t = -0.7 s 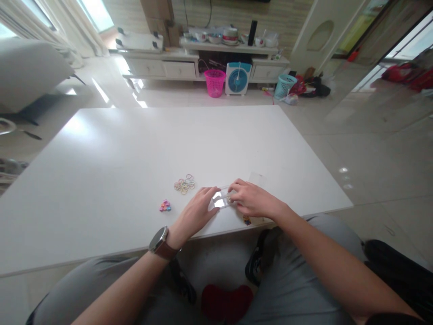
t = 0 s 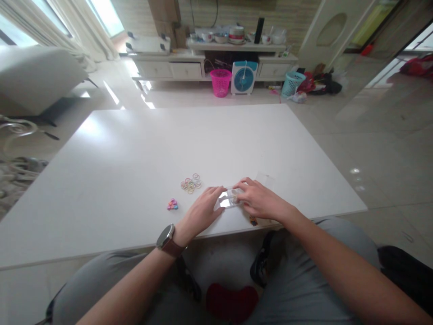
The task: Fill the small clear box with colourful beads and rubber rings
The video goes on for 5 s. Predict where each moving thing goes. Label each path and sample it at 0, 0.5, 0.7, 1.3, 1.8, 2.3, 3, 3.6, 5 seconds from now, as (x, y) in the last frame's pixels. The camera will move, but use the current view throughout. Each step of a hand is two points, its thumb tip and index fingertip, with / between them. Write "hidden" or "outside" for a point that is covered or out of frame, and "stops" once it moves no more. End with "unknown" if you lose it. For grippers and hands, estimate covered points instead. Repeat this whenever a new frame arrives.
pink rubber ring: hidden hidden hidden hidden hidden hidden hidden (184, 182) (217, 194)
left hand: (224, 208)/(229, 193) (224, 208)/(230, 192) (224, 208)/(230, 192) (224, 208)/(230, 192) (224, 208)/(230, 193) (219, 196)/(221, 189) (181, 185)/(185, 185) (185, 183)/(186, 185) (219, 195)/(214, 195)
right hand: (246, 203)/(237, 203) (245, 200)/(237, 200) (238, 195)/(238, 194) (237, 193)/(237, 196) (237, 196)/(238, 198) (236, 199)/(236, 202) (238, 200)/(237, 202) (238, 200)/(237, 203) (226, 201)/(227, 197)

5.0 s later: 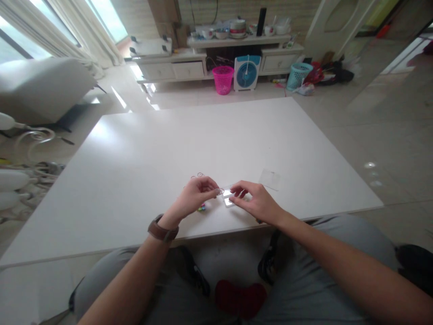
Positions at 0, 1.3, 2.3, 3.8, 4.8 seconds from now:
pink rubber ring: (221, 191) (243, 185) (241, 196) stops
left hand: (223, 193)/(218, 193) (229, 198)/(227, 192) (225, 206)/(232, 190) (192, 181)/(191, 184) (196, 179)/(197, 182)
right hand: (230, 199)/(231, 194) (244, 186)/(242, 186) (247, 200)/(242, 201) (246, 196)/(244, 198) (247, 196)/(245, 198)

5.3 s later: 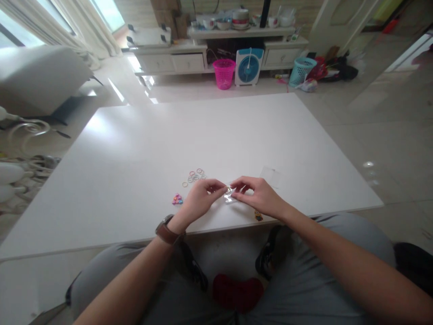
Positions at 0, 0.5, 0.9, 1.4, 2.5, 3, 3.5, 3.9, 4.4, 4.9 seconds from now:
yellow rubber ring: (229, 189) (234, 190) (240, 194) (241, 191) (231, 202) stops
left hand: (227, 188)/(227, 191) (233, 191)/(235, 192) (230, 204)/(231, 184) (232, 203)/(234, 186) (196, 183)/(198, 177) (194, 177)/(196, 180) (186, 180)/(188, 183) (188, 182)/(193, 177) (189, 180)/(191, 183) (188, 180)/(193, 180)
right hand: (233, 195)/(230, 190) (237, 189)/(235, 189) (244, 192)/(241, 195) (247, 192)/(244, 194) (238, 205)/(230, 192) (240, 202)/(232, 191) (241, 201)/(234, 194) stops

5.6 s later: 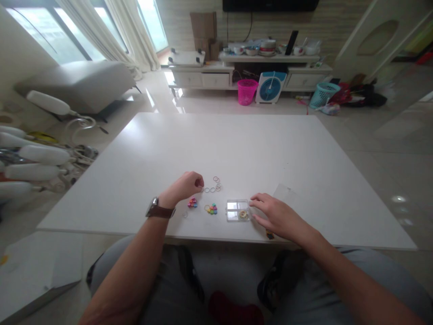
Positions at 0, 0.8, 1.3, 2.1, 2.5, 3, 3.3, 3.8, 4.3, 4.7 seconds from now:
bunch of coloured rubber rings: (201, 187) (199, 187) (203, 187) (245, 204) hidden hidden hidden hidden hidden hidden
left hand: (198, 189)/(203, 190) (199, 189)/(200, 188) (200, 190)/(201, 193) (243, 205)/(242, 207) (224, 187)/(228, 187) (209, 189)/(212, 186) (206, 191)/(206, 193) (217, 186)/(218, 187) (217, 187)/(217, 191) (215, 186)/(217, 187)

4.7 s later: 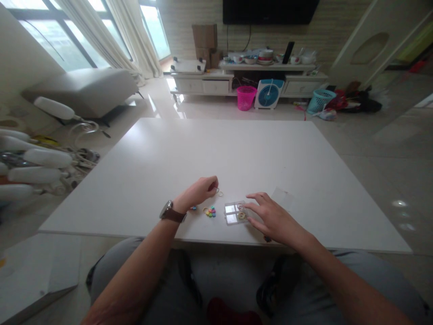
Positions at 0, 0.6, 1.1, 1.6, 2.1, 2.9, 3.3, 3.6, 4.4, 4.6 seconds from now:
small bunch of pastel rubber rings: (218, 190) (221, 190) (221, 192) (241, 205) (242, 205) hidden hidden hidden hidden hidden
yellow rubber ring: hidden hidden hidden hidden hidden (205, 207) (206, 204) (209, 191) (237, 203) hidden
grey-green rubber ring: hidden hidden hidden (212, 195) (212, 195) (212, 195) (212, 195) (212, 194) (238, 203) hidden
left hand: (214, 190)/(216, 190) (217, 192)/(222, 193) (219, 194)/(221, 196) (239, 205)/(241, 209) (237, 208)/(242, 209) (200, 203)/(204, 205) (203, 205)/(203, 208) (209, 193)/(209, 192) (238, 201)/(238, 205) (221, 188)/(222, 192)

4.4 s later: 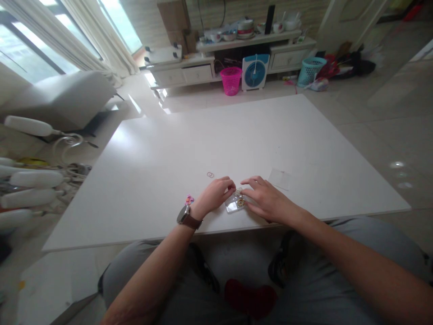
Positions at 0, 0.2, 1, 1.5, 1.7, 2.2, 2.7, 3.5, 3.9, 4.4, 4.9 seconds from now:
dark rubber ring: hidden hidden (181, 212) (204, 200) (228, 192) hidden hidden hidden hidden hidden hidden
pair of pink rubber rings: (210, 174) (210, 174) (210, 174) (210, 174) (210, 174) hidden hidden (210, 179) (210, 182) (211, 187) (211, 188)
left hand: (235, 189)/(236, 192) (215, 179)/(217, 182) (180, 214)/(179, 212) (202, 199)/(201, 202) (225, 192)/(226, 195) (218, 180)/(222, 181) (210, 180)/(215, 176) (208, 180)/(210, 181) (207, 182)/(209, 184) (207, 184)/(207, 190) (211, 190)/(211, 190)
right hand: (247, 202)/(242, 198) (244, 205)/(235, 196) (243, 204)/(237, 195) (245, 195)/(243, 187) (245, 197)/(243, 190) (244, 205)/(238, 198) (242, 204)/(237, 194) (240, 203)/(235, 194) (241, 201)/(239, 194) stops

